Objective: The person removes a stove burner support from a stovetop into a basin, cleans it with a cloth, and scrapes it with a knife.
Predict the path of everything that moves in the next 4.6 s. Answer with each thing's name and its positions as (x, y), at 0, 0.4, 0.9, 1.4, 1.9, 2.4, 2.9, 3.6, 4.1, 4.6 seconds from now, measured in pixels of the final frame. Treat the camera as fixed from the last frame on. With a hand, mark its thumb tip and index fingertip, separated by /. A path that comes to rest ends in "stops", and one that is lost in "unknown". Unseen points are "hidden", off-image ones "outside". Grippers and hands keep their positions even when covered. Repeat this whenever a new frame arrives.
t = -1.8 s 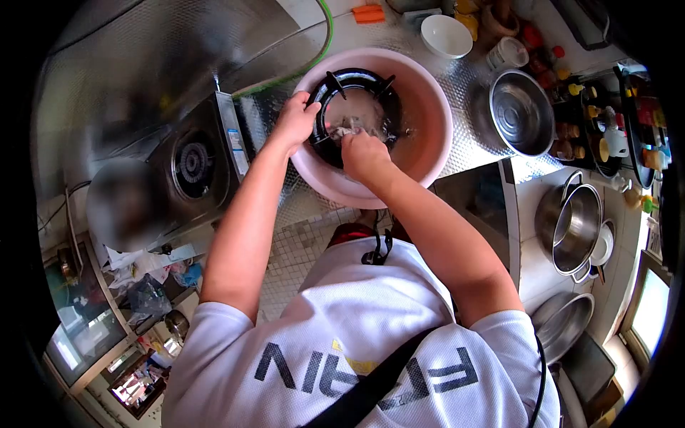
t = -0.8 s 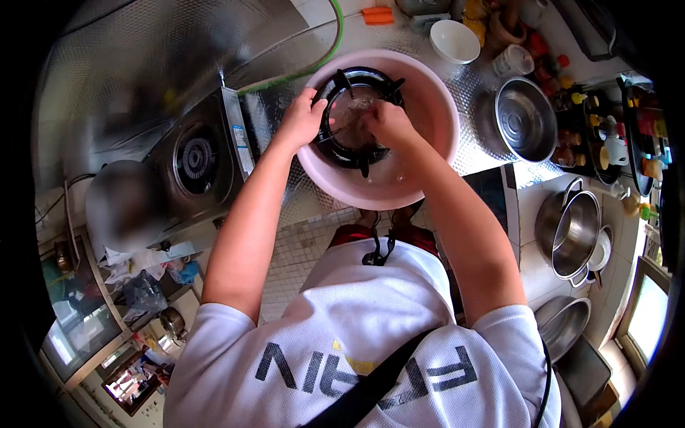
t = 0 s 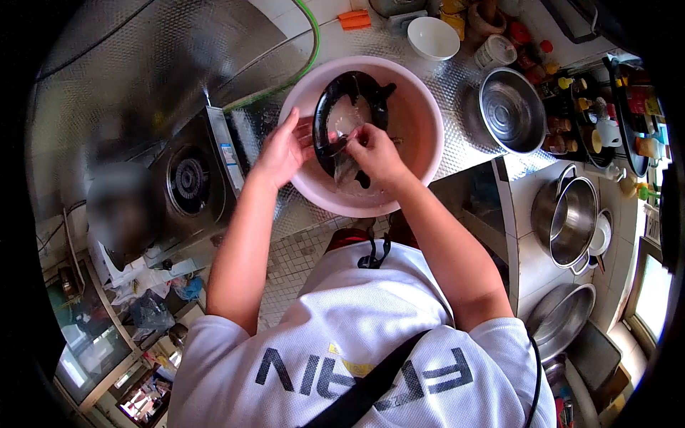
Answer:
black stove burner support: (351, 126) (342, 124) (347, 126) (359, 130) (348, 129) (345, 125) (343, 126) (343, 134) (346, 135) (358, 142)
small grey-white cloth: (346, 160) (342, 146) (352, 131) (344, 104) (359, 93) (351, 125) (326, 117) (351, 125) (329, 125) (346, 104)
left hand: (299, 112)/(319, 114) (329, 157)/(317, 122) (328, 153)/(325, 125) (339, 146)/(340, 118) (322, 131)/(325, 117) (311, 122)/(315, 109) (314, 111)/(317, 116) (310, 109)/(318, 117) (308, 103)/(318, 115) (351, 160)/(353, 131)
right hand: (346, 145)/(349, 143) (351, 120)/(348, 123) (356, 114)/(361, 110) (340, 99)/(341, 95) (365, 83)/(370, 81) (349, 130)/(354, 127) (311, 147)/(308, 138) (358, 124)/(359, 125) (329, 158)/(325, 148) (352, 88)/(361, 86)

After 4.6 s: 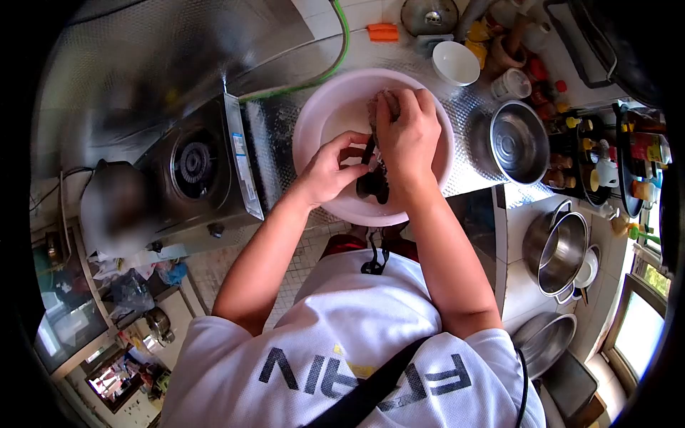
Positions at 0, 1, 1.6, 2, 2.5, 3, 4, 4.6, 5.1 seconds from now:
black stove burner support: (377, 153) (377, 147) (380, 148) (372, 148) (373, 148) (374, 148) (358, 141) stops
small grey-white cloth: (375, 116) (363, 146) (376, 131) (367, 147) (368, 148) (370, 147) (361, 156) (345, 165) (363, 143)
left hand: (368, 169)/(374, 142) (344, 154)/(355, 139) (354, 141)/(359, 139) (347, 138)/(348, 148) (349, 143)/(347, 154) (349, 149)/(352, 148) (321, 120)/(325, 128) (326, 123)/(330, 130) (326, 140)/(328, 131)
right hand: (383, 101)/(391, 101) (364, 176)/(359, 163) (377, 131)/(382, 122) (365, 150)/(370, 140) (364, 151)/(369, 141) (366, 151)/(370, 140) (366, 156)/(360, 153) (347, 167)/(348, 162) (367, 134)/(373, 135)

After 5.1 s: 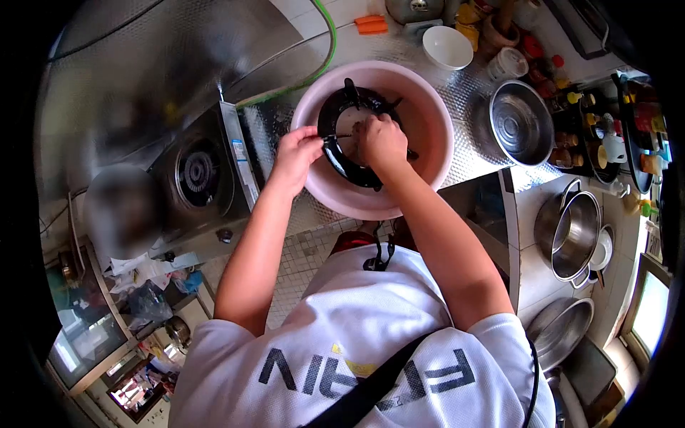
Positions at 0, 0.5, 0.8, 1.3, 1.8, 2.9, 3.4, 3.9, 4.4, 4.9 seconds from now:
small grey-white cloth: (360, 137) (356, 146) (321, 140) (334, 141) (347, 150) (374, 135) (345, 154) (355, 168) (413, 143) (400, 143)
left hand: (321, 137)/(323, 129) (320, 128)/(327, 138) (319, 129)/(328, 132) (321, 129)/(327, 138) (321, 128)/(325, 137) (329, 131)/(331, 128) (321, 122)/(324, 121) (316, 119)/(318, 117) (316, 138)/(314, 132) (325, 166)/(304, 166)
right hand: (363, 128)/(370, 128) (364, 154)/(360, 141) (328, 155)/(325, 141) (339, 154)/(333, 147) (345, 159)/(346, 162) (388, 118)/(384, 119) (340, 173)/(340, 166) (373, 201)/(372, 198) (418, 131)/(418, 134) (398, 167)/(399, 152)

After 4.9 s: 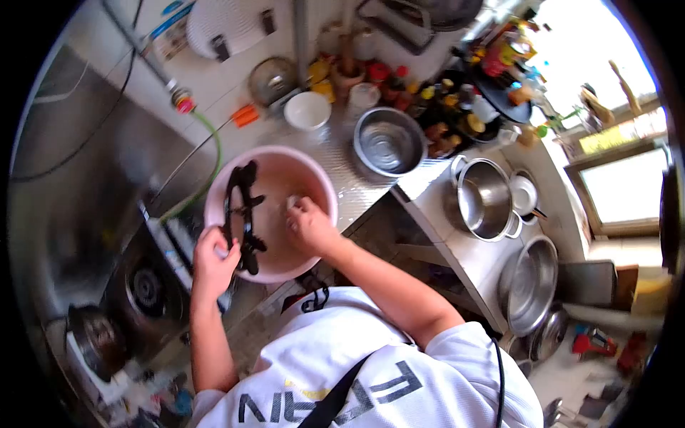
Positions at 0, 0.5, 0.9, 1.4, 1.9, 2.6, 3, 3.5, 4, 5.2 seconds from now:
black stove burner support: (242, 217) (243, 221) (252, 216) (257, 193) (318, 194) (420, 257) (449, 319) (430, 418) outside outside
small grey-white cloth: (293, 208) (287, 223) (286, 233) (284, 248) (284, 248) (284, 248) (284, 248) hidden hidden hidden
left hand: (235, 246)/(219, 250) (250, 267)/(234, 266) (254, 250)/(237, 252) (234, 211)/(224, 221) (279, 221)/(285, 211) (383, 278)/(387, 262) (420, 321)/(430, 302) (427, 411)/(436, 405) outside outside
right hand: (294, 226)/(290, 214) (294, 244)/(295, 237) (300, 254)/(300, 240) (346, 268)/(345, 259) (453, 299)/(448, 293) (457, 319)/(451, 315) (446, 355)/(442, 348) outside/(410, 427) outside outside

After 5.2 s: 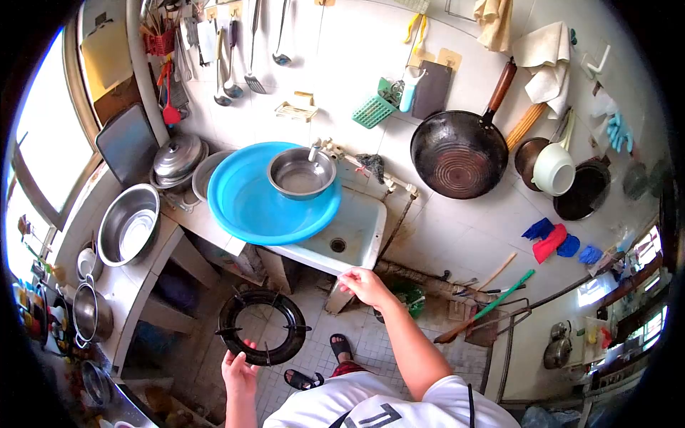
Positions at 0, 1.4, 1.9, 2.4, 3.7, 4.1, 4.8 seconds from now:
black stove burner support: (262, 326) outside outside outside outside outside outside
left hand: (243, 355)/(238, 344) outside outside outside outside outside unknown
right hand: (341, 278)/(339, 281) outside outside outside outside outside outside

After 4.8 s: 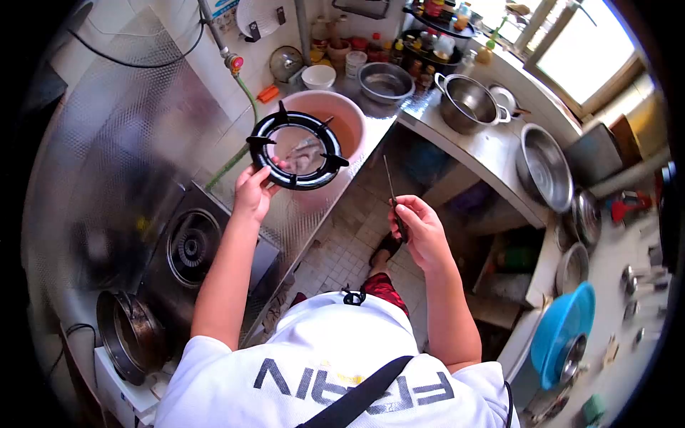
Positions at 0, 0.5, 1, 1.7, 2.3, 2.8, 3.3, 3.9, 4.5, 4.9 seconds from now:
black stove burner support: (295, 150) (311, 132) (309, 153) (304, 137) (305, 136) (305, 136) (306, 135) (311, 151) (310, 142) (309, 145)
small black-handled knife: (394, 201) (378, 94) (350, 106) (312, 118) (309, 122) (311, 121) (312, 121) (311, 131) (314, 124) (314, 123)
left hand: (268, 169)/(272, 158) (290, 142)/(292, 137) (284, 163)/(283, 160) (284, 141)/(282, 133) (284, 140)/(284, 133) (285, 140)/(284, 133) (286, 139)/(284, 133) (286, 152)/(282, 146) (286, 146)/(286, 139) (285, 143)/(282, 143)
right hand: (399, 206)/(395, 203) (384, 101)/(381, 103) (357, 113)/(356, 110) (321, 124)/(320, 119) (316, 127)/(315, 124) (318, 128)/(317, 124) (320, 129)/(317, 125) (320, 135)/(318, 133) (321, 131)/(321, 126) (322, 131)/(322, 126)

